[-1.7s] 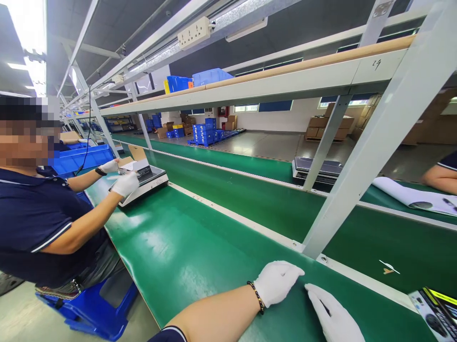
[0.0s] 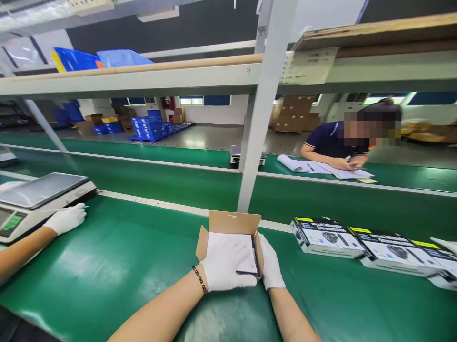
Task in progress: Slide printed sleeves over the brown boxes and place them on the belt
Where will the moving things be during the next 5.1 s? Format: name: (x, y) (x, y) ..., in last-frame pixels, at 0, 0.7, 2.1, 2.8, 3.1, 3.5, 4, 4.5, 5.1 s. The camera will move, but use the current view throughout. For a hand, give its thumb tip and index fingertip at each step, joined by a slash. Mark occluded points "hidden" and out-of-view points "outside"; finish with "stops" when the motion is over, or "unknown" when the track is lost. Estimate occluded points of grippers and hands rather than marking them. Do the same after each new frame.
printed product box with brown flaps: (230, 251) (234, 249) (233, 250) (238, 229) (237, 229) (238, 227) (237, 227) (234, 226) (272, 249)
left hand: (254, 281)/(249, 256) (200, 241)/(193, 225) (249, 289)/(254, 265) (227, 234)/(221, 220) (228, 236)/(226, 224) (225, 242)/(232, 233) (227, 231)/(222, 218) (229, 230)/(222, 215) (237, 243)/(247, 243)
right hand: (255, 236)/(248, 230) (244, 243)/(252, 224) (258, 253)/(253, 248) (254, 241)/(251, 232) (254, 241)/(250, 235) (252, 247)/(247, 237) (292, 227)/(289, 236) (243, 240)/(237, 235) (277, 260)/(271, 251)

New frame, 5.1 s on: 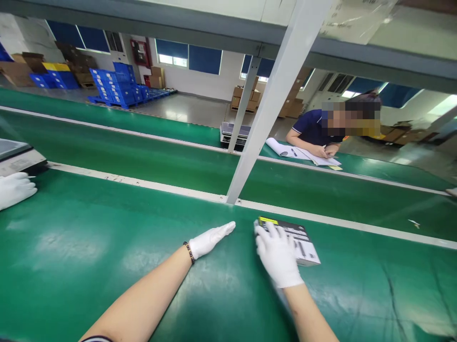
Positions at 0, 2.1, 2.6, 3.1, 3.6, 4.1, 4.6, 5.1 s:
left hand: (228, 224)/(237, 223) (220, 215)/(227, 218) (222, 215)/(226, 217) (223, 216)/(226, 217) (223, 216)/(227, 218) (221, 212)/(222, 230) (225, 219)/(226, 234) (226, 221)/(224, 236)

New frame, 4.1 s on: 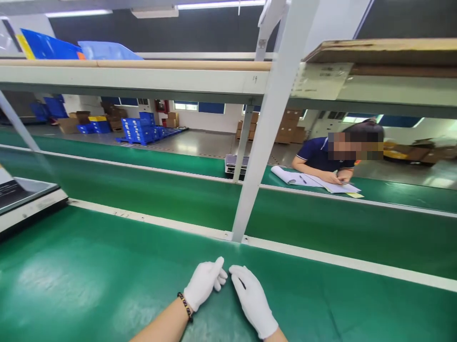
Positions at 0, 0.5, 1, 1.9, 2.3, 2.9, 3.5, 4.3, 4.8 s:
printed product box with brown flaps: (6, 185) (6, 185) (6, 185) (6, 185) (6, 185) (6, 185) (78, 234) (228, 276) (238, 274)
left hand: (223, 256)/(226, 278) (229, 264)/(232, 284) (230, 267)/(229, 288) (229, 269)/(227, 290) (231, 280)/(230, 297) (220, 273)/(223, 287) (108, 238)/(90, 232) (248, 341)/(247, 310) (256, 292)/(255, 296)
right hand: (233, 274)/(226, 272) (234, 276)/(230, 270) (231, 276)/(227, 272) (226, 278)/(221, 279) (226, 280)/(222, 276) (227, 277)/(225, 273) (226, 277)/(221, 275) (262, 273)/(251, 255) (263, 279)/(255, 257)

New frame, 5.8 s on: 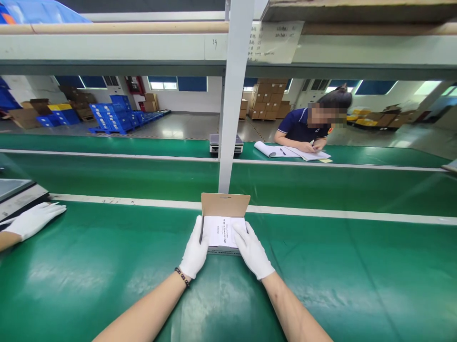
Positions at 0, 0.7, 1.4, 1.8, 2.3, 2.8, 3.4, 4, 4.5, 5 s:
printed product box with brown flaps: (224, 231) (222, 235) (221, 216) (221, 216) (221, 214) (221, 216) (220, 217) (219, 217) (220, 217) (326, 256)
left hand: (209, 231)/(206, 214) (236, 263)/(241, 240) (213, 220)/(207, 208) (213, 225)/(214, 217) (215, 224)/(215, 221) (215, 224)/(216, 220) (217, 221)/(212, 205) (216, 220)/(214, 205) (216, 220)/(210, 206) (214, 228)/(226, 235)
right hand: (237, 233)/(232, 225) (243, 218)/(239, 218) (240, 221)/(240, 213) (239, 226)/(237, 218) (240, 227)/(235, 221) (241, 226)/(237, 221) (237, 237)/(230, 228) (227, 234)/(220, 235) (224, 223)/(220, 221) (287, 247)/(280, 239)

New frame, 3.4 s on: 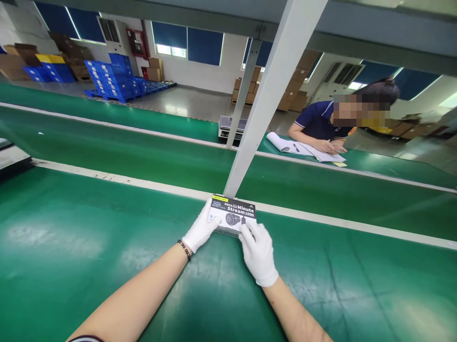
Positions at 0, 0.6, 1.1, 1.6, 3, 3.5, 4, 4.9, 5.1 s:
printed product box with brown flaps: (232, 216) (232, 215) (231, 214) (336, 268) outside outside hidden hidden hidden
printed product box with brown flaps: hidden hidden hidden hidden hidden hidden (88, 215) (219, 228) (214, 227)
left hand: (222, 215)/(218, 196) (223, 214)/(220, 197) (221, 213)/(216, 196) (219, 223)/(229, 230) unknown
right hand: (242, 234)/(236, 224) (231, 230)/(224, 230) (230, 218)/(225, 215) (294, 252)/(287, 241) (221, 231)/(219, 231) (224, 230)/(222, 232) (226, 230)/(220, 228) (226, 225)/(236, 205) (226, 225)/(235, 205)

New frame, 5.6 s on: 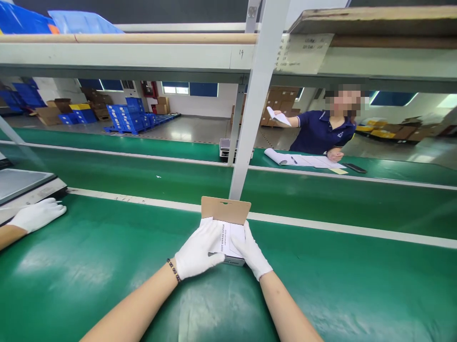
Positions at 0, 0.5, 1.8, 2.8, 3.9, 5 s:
printed product box with brown flaps: (224, 237) (224, 237) (225, 226) (227, 225) (228, 225) (284, 254)
left hand: (224, 257)/(225, 230) (232, 270)/(233, 242) (214, 228)/(213, 217) (217, 233)/(208, 208) (216, 224)/(208, 210) (230, 243)/(240, 244)
right hand: (231, 235)/(239, 217) (242, 215)/(242, 203) (241, 230)/(238, 222) (241, 236)/(234, 227) (230, 236)/(225, 231) (259, 249)/(253, 242)

